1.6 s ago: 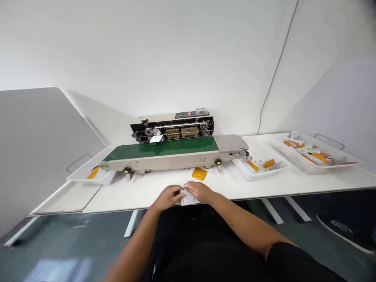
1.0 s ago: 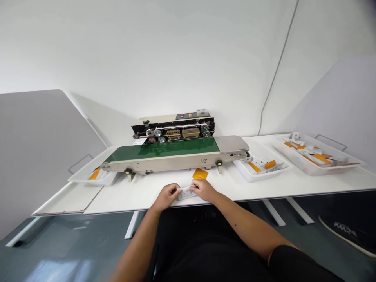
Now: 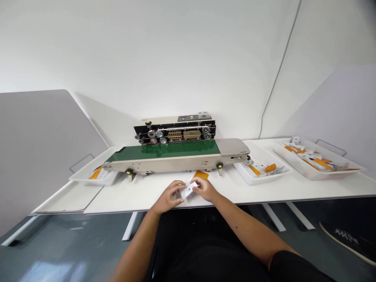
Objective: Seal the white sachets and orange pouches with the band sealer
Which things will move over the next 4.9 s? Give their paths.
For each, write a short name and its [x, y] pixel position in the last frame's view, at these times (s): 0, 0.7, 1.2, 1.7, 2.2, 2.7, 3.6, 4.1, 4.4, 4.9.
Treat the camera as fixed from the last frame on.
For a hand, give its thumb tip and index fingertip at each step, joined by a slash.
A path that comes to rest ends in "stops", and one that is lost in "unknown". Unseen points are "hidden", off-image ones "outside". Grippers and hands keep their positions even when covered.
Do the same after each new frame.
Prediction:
white sachet: [188, 190] [187, 187] [209, 129] [200, 136] [158, 140] stops
bunch of white sachets: hidden hidden hidden hidden hidden hidden [262, 172] [261, 170] [261, 172] [259, 157]
left hand: [185, 200]/[188, 188] [183, 193]/[181, 194] [182, 194]/[183, 192] [184, 195]/[184, 195] stops
right hand: [192, 188]/[191, 185] [190, 188]/[190, 189] [217, 134]/[217, 132] [212, 139]/[212, 137] [211, 137]/[211, 135] [257, 153]/[260, 149] [244, 164]/[246, 162] [257, 171]/[247, 165] [255, 172]/[249, 166] [254, 158]/[256, 152]

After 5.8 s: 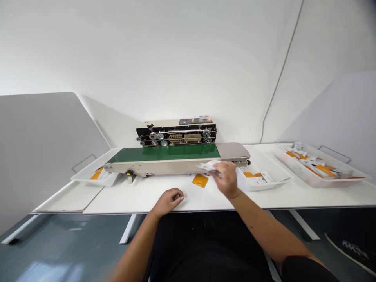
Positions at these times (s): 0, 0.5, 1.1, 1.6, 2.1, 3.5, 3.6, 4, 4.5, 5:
bunch of white sachets: [210, 168] [183, 187] [187, 187] stops
white sachet: hidden hidden hidden [179, 192] [174, 195] [197, 146] [194, 149] [180, 149] [169, 150] [152, 147]
left hand: [183, 197]/[183, 199] [183, 197]/[177, 176] [184, 196]/[186, 185] [179, 191]/[184, 187] [176, 192]/[178, 193] [179, 194]/[181, 196] stops
right hand: [210, 174]/[209, 168] [191, 193]/[183, 187] [192, 192]/[185, 186] [188, 194]/[182, 187] [187, 190]/[185, 191] [208, 146]/[206, 144] [208, 147]/[206, 146] [184, 162]/[185, 152] [174, 155]/[179, 154] [166, 153]/[164, 154]

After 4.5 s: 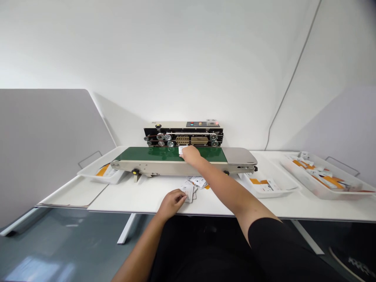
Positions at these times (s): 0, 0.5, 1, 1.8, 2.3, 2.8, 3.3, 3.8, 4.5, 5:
white sachet: [183, 150] [166, 146] [170, 189] [232, 138] [215, 143] [194, 144] stops
left hand: [186, 196]/[187, 199] [185, 196]/[187, 199] [176, 188]/[178, 190] [185, 197]/[185, 198] [186, 198]/[186, 200] [186, 198]/[186, 200] [184, 195]/[185, 195] [182, 192]/[183, 186] [181, 191]/[181, 188] [179, 189]/[178, 193]
right hand: [181, 156]/[185, 155] [173, 153]/[171, 154] [187, 187]/[186, 188] [230, 142]/[229, 138] [216, 142]/[216, 142] [201, 164]/[198, 161] [186, 195]/[185, 181] [191, 187]/[187, 179] [188, 192]/[186, 183] [187, 194]/[188, 195]

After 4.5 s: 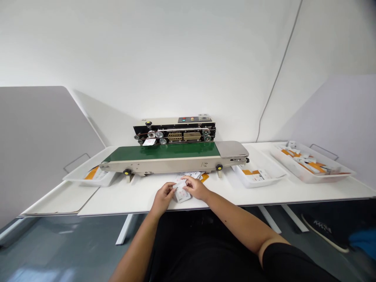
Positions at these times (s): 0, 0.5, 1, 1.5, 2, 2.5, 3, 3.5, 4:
white sachet: [180, 187] [179, 188] [181, 181] [217, 135] [204, 139] stops
white sachet: hidden hidden hidden [183, 189] [183, 189] [180, 190] [177, 186] [177, 187] [179, 182]
right hand: [183, 189]/[180, 180] [182, 191]/[183, 192] [186, 179]/[186, 181] [219, 138]/[218, 138] [212, 138]/[212, 137] [177, 198]/[174, 186] [187, 185]/[177, 185] [181, 187]/[182, 188] [179, 185]/[177, 185]

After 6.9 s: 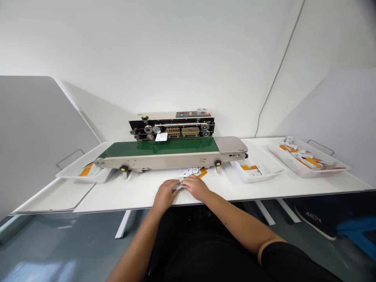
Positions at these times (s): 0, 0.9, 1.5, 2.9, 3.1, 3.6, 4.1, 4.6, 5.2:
white sachet: [178, 186] [179, 185] [178, 184] [182, 181] [182, 180] [198, 152] [212, 132] [198, 134] [198, 134]
left hand: [178, 187]/[181, 182] [179, 187]/[182, 180] [180, 190]/[179, 175] [176, 185]/[175, 187] [175, 185]/[174, 186] [178, 187]/[178, 186] [178, 187]/[179, 187] [185, 193]/[184, 180] [176, 185]/[178, 184]
right hand: [182, 186]/[180, 186] [184, 190]/[177, 182] [185, 187]/[181, 182] [188, 180]/[190, 183] [187, 181]/[189, 183] [202, 153]/[203, 153] [214, 132]/[216, 132] [194, 163]/[190, 160] [184, 185]/[182, 185]

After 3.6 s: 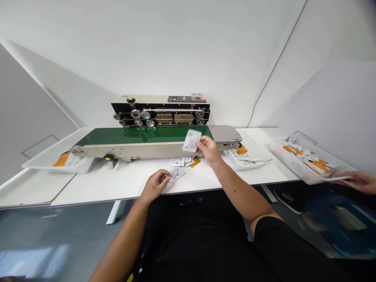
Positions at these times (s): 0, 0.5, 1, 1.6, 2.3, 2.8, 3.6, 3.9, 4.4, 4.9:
white sachet: [192, 141] [206, 121] [191, 122] [191, 122] [191, 122] [191, 122] [191, 122] hidden hidden hidden
white sachet: [176, 175] [176, 175] [176, 174] [172, 175] [177, 160] [208, 122] [180, 123] stops
white sachet: hidden hidden hidden hidden hidden [177, 163] [175, 165] [178, 169] [172, 177] [174, 172]
left hand: [170, 177]/[170, 176] [169, 177]/[170, 177] [177, 183]/[176, 169] [167, 175]/[169, 174] [171, 178]/[170, 175] [169, 177]/[170, 175] [170, 177]/[171, 176] [170, 177]/[171, 176] [176, 179]/[176, 173] [168, 176]/[170, 175]
right hand: [196, 142]/[197, 142] [208, 121]/[210, 121] [187, 153]/[182, 150] [176, 174]/[173, 175] [182, 163]/[182, 165] [211, 124]/[213, 124] [176, 175]/[171, 164] [177, 172]/[173, 166] [175, 175]/[173, 175] [174, 174]/[176, 173]

